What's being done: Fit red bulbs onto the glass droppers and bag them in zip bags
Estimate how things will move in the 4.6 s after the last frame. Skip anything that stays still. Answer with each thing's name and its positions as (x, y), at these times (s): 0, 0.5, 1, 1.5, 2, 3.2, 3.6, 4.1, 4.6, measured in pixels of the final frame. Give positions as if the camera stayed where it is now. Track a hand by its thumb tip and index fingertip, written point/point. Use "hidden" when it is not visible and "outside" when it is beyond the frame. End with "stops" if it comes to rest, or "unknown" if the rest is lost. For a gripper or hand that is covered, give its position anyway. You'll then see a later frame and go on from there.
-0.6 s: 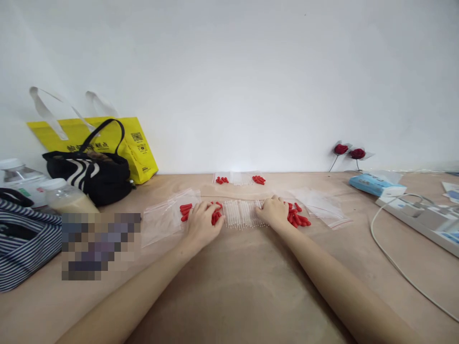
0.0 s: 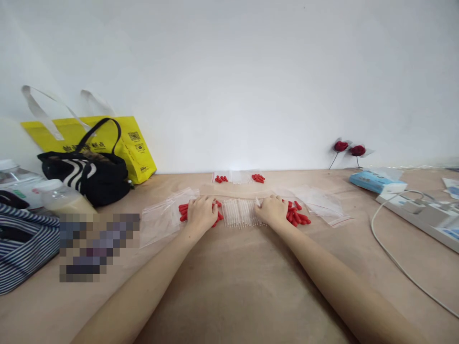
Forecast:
red rubber bulb: hidden (233, 228) (233, 230) (232, 231) (233, 233) (237, 234) (238, 239) (236, 234) (263, 198)
clear glass dropper: hidden (254, 228) (250, 229) (248, 231) (248, 234) (251, 234) (253, 237) (251, 234) (268, 209)
left hand: (215, 203)/(217, 204) (232, 234)/(235, 231) (235, 235)/(236, 230) (237, 232)/(240, 230) (239, 234)/(242, 231) (244, 238)/(243, 236) (246, 240)/(245, 243) (240, 236)/(244, 235) (223, 220)/(222, 214)
right hand: (257, 205)/(263, 206) (261, 230)/(260, 234) (257, 233)/(256, 237) (256, 236)/(249, 234) (257, 240)/(249, 238) (257, 235)/(251, 235) (256, 238)/(252, 239) (255, 237)/(247, 233) (270, 211)/(268, 207)

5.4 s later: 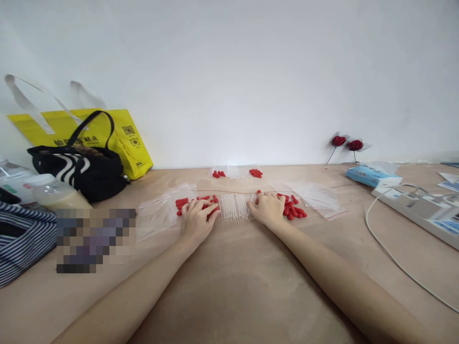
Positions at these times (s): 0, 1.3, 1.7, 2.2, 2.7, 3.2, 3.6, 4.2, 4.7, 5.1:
red rubber bulb: hidden (233, 223) (232, 224) (230, 226) (232, 233) (233, 234) (229, 230) (253, 192) stops
clear glass dropper: hidden (250, 224) (250, 224) (248, 226) (249, 233) (248, 233) (246, 230) (259, 204) hidden hidden
left hand: (218, 210)/(219, 207) (233, 226)/(234, 226) (234, 227)/(236, 226) (237, 226)/(238, 224) (240, 234)/(242, 234) (240, 234)/(241, 236) (238, 230)/(238, 232) (219, 217)/(217, 211) (217, 216)/(212, 212) (214, 210)/(207, 209)
right hand: (250, 202)/(258, 204) (261, 229)/(250, 224) (260, 228)/(250, 225) (256, 234)/(248, 230) (263, 235)/(249, 234) (255, 234)/(246, 234) (255, 234)/(245, 230) (260, 204)/(258, 198) (252, 205)/(253, 207) (245, 206)/(250, 210)

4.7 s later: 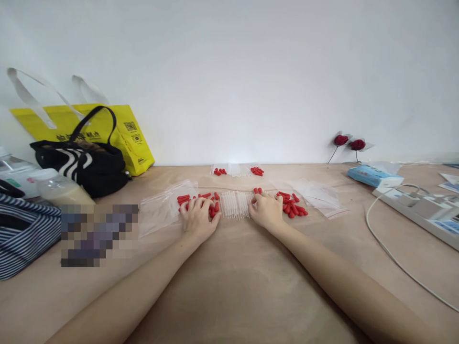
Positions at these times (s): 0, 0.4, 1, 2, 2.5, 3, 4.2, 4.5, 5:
red rubber bulb: hidden hidden (218, 203) (237, 222) (236, 223) (241, 231) (241, 231) (240, 230) (260, 188)
clear glass dropper: hidden hidden hidden (253, 223) (250, 226) (253, 230) (253, 231) (252, 230) (266, 200)
left hand: (218, 213)/(213, 209) (215, 207)/(209, 206) (217, 207)/(215, 208) (237, 224)/(238, 224) (238, 223)/(242, 222) (242, 231)/(246, 232) (244, 231)/(243, 235) (243, 231)/(243, 233) (222, 212)/(220, 204)
right hand: (253, 203)/(254, 204) (246, 203)/(251, 207) (249, 203)/(251, 207) (263, 227)/(257, 227) (260, 231)/(253, 230) (263, 233)/(255, 232) (260, 232)/(254, 232) (257, 230)/(252, 232) (267, 198)/(266, 196)

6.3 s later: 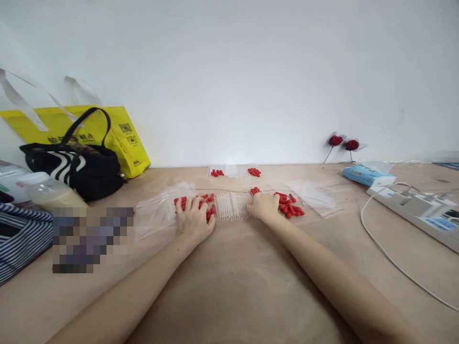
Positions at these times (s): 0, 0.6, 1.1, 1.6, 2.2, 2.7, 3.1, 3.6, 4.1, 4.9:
red rubber bulb: hidden (211, 209) (234, 223) (235, 227) (234, 223) (235, 227) (238, 234) (237, 232) (235, 230) (261, 193)
clear glass dropper: hidden (253, 210) (257, 214) (251, 223) (249, 223) (248, 228) (250, 232) (249, 232) (249, 230) (265, 203)
left hand: (212, 214)/(208, 213) (214, 210)/(213, 211) (227, 226)/(233, 224) (236, 227)/(238, 229) (236, 226)/(238, 224) (237, 228)/(238, 230) (239, 235)/(240, 237) (239, 233)/(241, 233) (236, 231)/(240, 230) (216, 215)/(211, 208)
right hand: (252, 204)/(255, 207) (258, 216)/(262, 220) (264, 220)/(258, 219) (258, 227)/(252, 226) (257, 229)/(251, 228) (258, 230)/(248, 231) (258, 232)/(251, 232) (251, 232)/(248, 233) (253, 230)/(249, 228) (260, 201)/(260, 198)

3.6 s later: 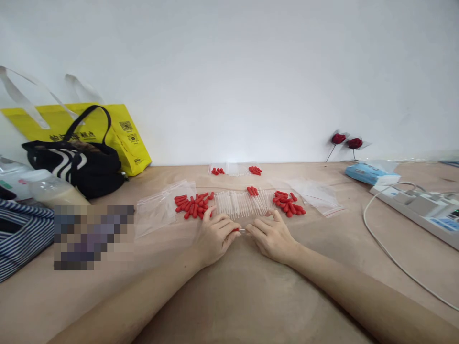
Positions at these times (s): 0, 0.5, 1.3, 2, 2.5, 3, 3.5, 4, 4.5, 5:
red rubber bulb: (235, 230) (234, 229) (261, 192) stops
clear glass dropper: (249, 230) (248, 228) (265, 201) hidden hidden (266, 203) stops
red rubber bulb: hidden hidden hidden (210, 211) (230, 220) (234, 230) (231, 221) (231, 226) (234, 230) (232, 230)
clear glass dropper: hidden hidden hidden hidden hidden (251, 219) (247, 222) (246, 227) stops
left hand: (238, 232)/(241, 231) (236, 230)/(240, 229) (216, 214)/(211, 206) (213, 212)/(210, 211) (228, 222)/(226, 222) (236, 231)/(240, 230) (234, 223)/(235, 222) (236, 226)/(237, 228) (238, 230)/(239, 234) (237, 230)/(236, 231)
right hand: (251, 231)/(247, 231) (253, 228)/(248, 227) (260, 199)/(260, 196) (251, 202)/(254, 206) (252, 200)/(253, 205) (269, 221)/(254, 216) (256, 226)/(249, 223) (258, 230)/(248, 229) (257, 230)/(247, 232) (251, 231)/(246, 229)

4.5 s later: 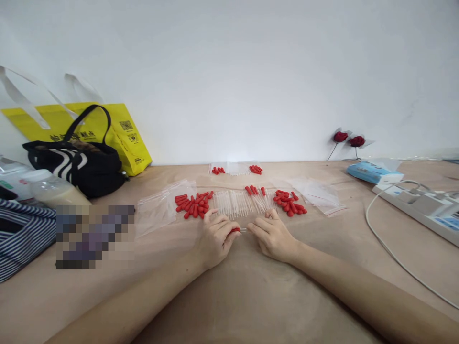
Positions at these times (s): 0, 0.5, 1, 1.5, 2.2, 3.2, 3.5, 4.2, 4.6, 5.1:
red rubber bulb: (235, 230) (233, 230) (232, 226) (257, 190) stops
clear glass dropper: (249, 229) (248, 229) (248, 226) (263, 199) hidden hidden (265, 202) stops
red rubber bulb: hidden hidden hidden hidden hidden (222, 214) (234, 232) (231, 222) (232, 223) (235, 232)
clear glass dropper: hidden hidden hidden hidden hidden (258, 202) (257, 216) (248, 221) (246, 225) (248, 231)
left hand: (238, 229)/(240, 234) (238, 230)/(237, 231) (236, 228)/(237, 222) (209, 209)/(205, 206) (209, 209)/(206, 207) (227, 215)/(224, 215) (232, 235)/(237, 231) (234, 223)/(235, 224) (234, 224)/(237, 225) (236, 230)/(241, 232)
right hand: (258, 230)/(248, 231) (252, 230)/(247, 229) (250, 226)/(249, 228) (263, 197)/(263, 195) (257, 200)/(257, 204) (266, 211)/(263, 214) (272, 220)/(262, 219) (256, 225)/(251, 226) (260, 229)/(247, 226) (261, 234)/(249, 231)

